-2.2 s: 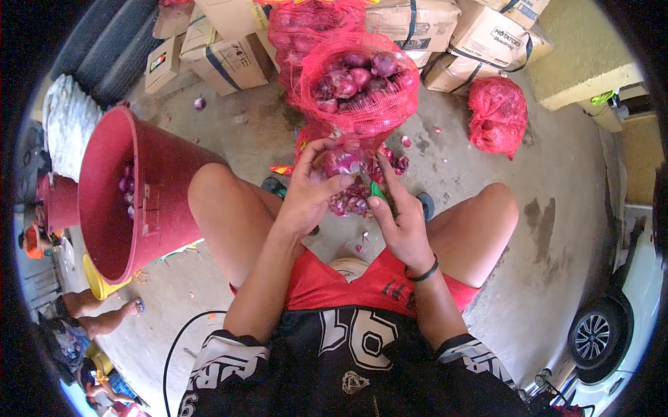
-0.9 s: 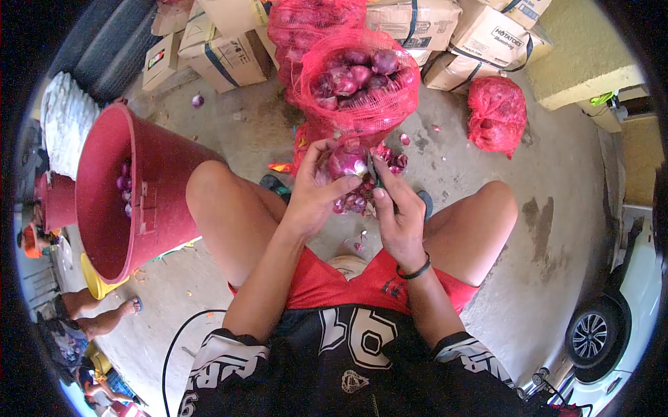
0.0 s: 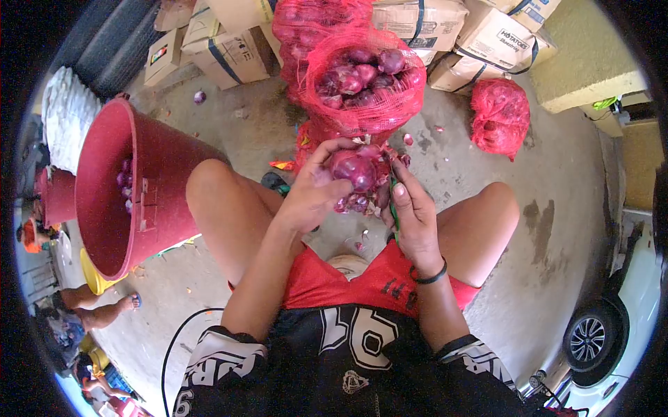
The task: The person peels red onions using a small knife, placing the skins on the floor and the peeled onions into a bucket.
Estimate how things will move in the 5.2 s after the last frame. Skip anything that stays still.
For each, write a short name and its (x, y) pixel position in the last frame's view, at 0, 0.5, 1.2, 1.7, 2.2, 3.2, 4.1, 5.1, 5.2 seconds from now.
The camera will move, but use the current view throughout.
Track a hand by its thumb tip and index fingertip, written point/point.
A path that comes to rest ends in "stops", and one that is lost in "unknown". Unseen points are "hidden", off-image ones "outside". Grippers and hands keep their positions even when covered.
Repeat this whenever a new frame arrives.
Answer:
small green-handled knife: (394, 193) (392, 178) (381, 179) (414, 188) (435, 184) (427, 177) (444, 181) (379, 189) (376, 191)
red onion: (352, 170) (353, 156) (351, 160) (357, 167) (347, 168) (360, 178) (357, 174) (342, 158) (341, 159)
left hand: (351, 187)/(351, 142) (346, 160)/(346, 132) (355, 166)/(346, 136) (356, 172)/(356, 137) (339, 166)/(346, 144) (352, 194)/(354, 148) (341, 169)/(356, 147) (353, 183)/(339, 137) (355, 185)/(340, 138)
right hand: (398, 186)/(389, 158) (388, 189)/(398, 161) (382, 190)/(385, 159) (420, 175)/(414, 151) (436, 168)/(440, 146) (413, 171)/(420, 167) (423, 172)/(426, 163) (373, 201)/(380, 163) (369, 202)/(376, 161)

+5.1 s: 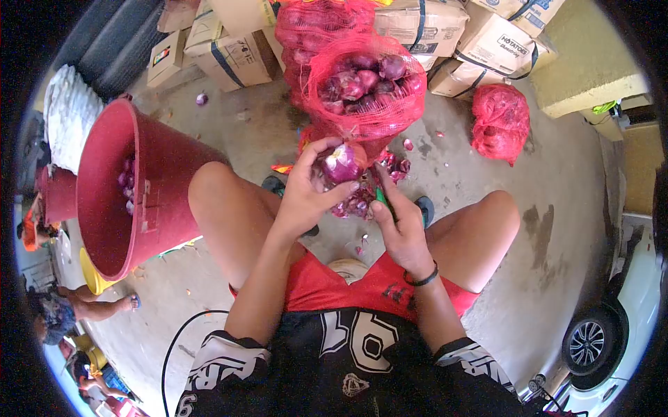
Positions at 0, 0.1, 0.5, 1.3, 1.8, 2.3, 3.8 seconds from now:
small green-handled knife: (380, 194) (376, 196) (380, 189) (380, 185) (403, 184) (409, 189) (426, 184)
red onion: (343, 164) (343, 165) (347, 168) (347, 168) (360, 176) (362, 186) (357, 195)
left hand: (354, 188)/(341, 143) (356, 190)/(342, 143) (360, 193)/(345, 145) (361, 193)/(346, 145) (361, 201)/(353, 151) (378, 213)/(374, 162) (340, 185)/(363, 152)
right hand: (373, 206)/(381, 168) (370, 207)/(378, 166) (376, 202)/(381, 165) (377, 197)/(379, 166) (402, 186)/(402, 159) (386, 188)/(389, 185) (414, 174)/(419, 167)

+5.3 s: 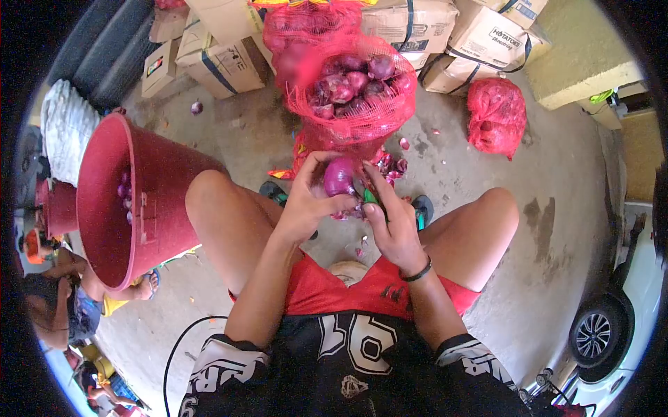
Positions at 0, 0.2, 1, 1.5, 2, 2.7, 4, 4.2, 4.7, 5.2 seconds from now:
small green-handled knife: (368, 195) (384, 190) (375, 183) (384, 189) (376, 194) (374, 190) (405, 196) (390, 201) (367, 189) (378, 186)
red onion: (338, 89) (338, 89) (338, 89) (335, 84) (340, 154) (351, 175) (350, 175) (353, 174) (349, 164) (350, 166)
left hand: (356, 201)/(339, 157) (351, 202)/(337, 155) (277, 60)/(287, 52) (344, 98)/(331, 70) (335, 170)/(328, 127) (347, 182)/(348, 160) (339, 184)/(343, 148) (341, 185)/(339, 150) (351, 178)/(334, 155) (350, 177)/(333, 151)
right hand: (365, 203)/(371, 162) (383, 194)/(384, 163) (374, 191)/(376, 168) (379, 195)/(385, 169) (373, 208)/(374, 174) (369, 201)/(373, 170) (412, 172)/(401, 155) (391, 176)/(392, 158) (364, 199)/(378, 162) (374, 192)/(379, 164)

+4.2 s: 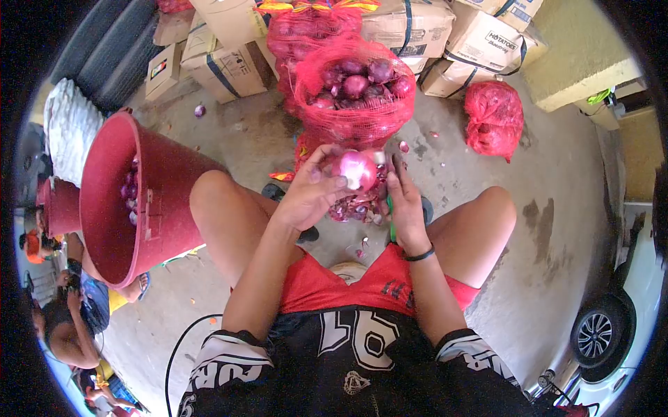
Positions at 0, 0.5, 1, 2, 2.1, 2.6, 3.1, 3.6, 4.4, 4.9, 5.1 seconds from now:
small green-handled knife: (390, 198) (369, 185) (379, 182) (440, 186) (438, 185) (403, 178) (394, 196) (400, 191) (398, 183) (420, 170) (418, 171)
red onion: (355, 171) (351, 162) (352, 163) (348, 169) (344, 163) (357, 173) (346, 159) (345, 166) (359, 182) (368, 195) (359, 183)
left hand: (344, 180)/(341, 148) (353, 175)/(337, 153) (352, 174)/(336, 149) (342, 183)/(342, 141) (340, 180)/(337, 139) (362, 195)/(353, 149) (327, 155)/(339, 141) (329, 160)/(343, 143) (363, 192)/(360, 163) (363, 214)/(367, 160) (351, 207)/(354, 155)
right hand: (391, 174)/(392, 158) (366, 194)/(379, 159) (375, 188)/(379, 161) (452, 177)/(448, 152) (451, 173)/(446, 153) (381, 175)/(383, 173) (372, 201)/(373, 198) (382, 196)/(389, 177) (388, 183)/(394, 174) (410, 164)/(413, 163) (407, 168)/(411, 165)

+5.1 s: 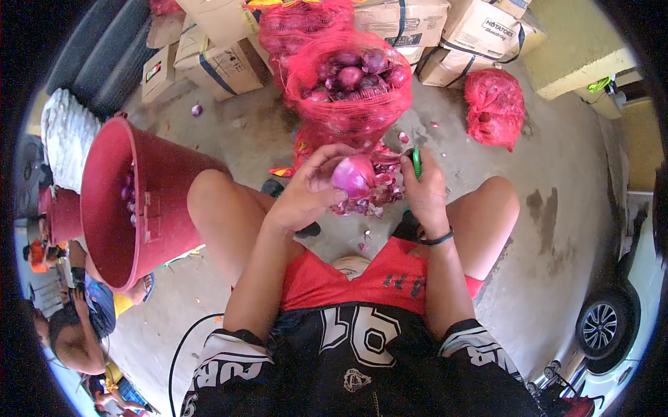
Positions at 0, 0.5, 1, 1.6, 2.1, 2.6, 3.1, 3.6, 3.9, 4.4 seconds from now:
small green-handled knife: (416, 162) (395, 178) (403, 171) (413, 165) (442, 156) (397, 168) (410, 178) (360, 176) (364, 183) (368, 183)
red onion: (354, 176) (355, 171) (358, 178) (358, 179) (343, 157) (343, 168) (339, 149) (344, 155) (342, 158) (342, 161)
left hand: (346, 201)/(349, 148) (363, 194)/(356, 149) (359, 193)/(358, 153) (353, 177)/(361, 146) (326, 155)/(337, 135) (313, 156)/(341, 147) (316, 147)/(331, 128) (350, 176)/(332, 136) (345, 175)/(333, 138) (331, 162)/(336, 137)
right hand: (405, 159)/(409, 156) (380, 182)/(388, 175) (386, 178)/(390, 166) (396, 161)/(403, 146) (431, 147)/(432, 143) (374, 173)/(377, 161) (390, 179)/(395, 163) (359, 187)/(370, 151) (361, 193)/(372, 153) (363, 194)/(371, 153)

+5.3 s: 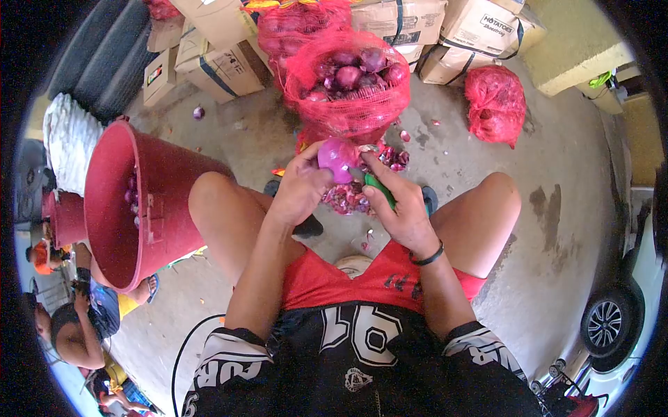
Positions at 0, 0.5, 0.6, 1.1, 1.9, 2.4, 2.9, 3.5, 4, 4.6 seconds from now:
small green-handled knife: (372, 181) (369, 183) (368, 184) (365, 186) (366, 175) (365, 175) (417, 159) (373, 179) (382, 173) (375, 190)
red onion: (338, 160) (337, 163) (336, 165) (332, 168) (339, 168) (341, 162) (333, 154) (346, 160) (291, 137) hidden
left hand: (330, 165)/(336, 140) (313, 155)/(335, 140) (310, 152)/(334, 146) (303, 145)/(345, 149) (322, 155)/(337, 150) (342, 177)/(335, 141) (332, 169)/(322, 131) (350, 180)/(338, 140) (296, 151)/(278, 120) (331, 90)/(331, 84)
right hand: (367, 192)/(368, 154) (366, 194)/(364, 158) (365, 195)/(362, 158) (364, 198)/(359, 160) (371, 190)/(366, 157) (371, 192)/(367, 159) (412, 166)/(419, 139) (367, 187)/(390, 141) (379, 184)/(382, 154) (358, 197)/(371, 192)

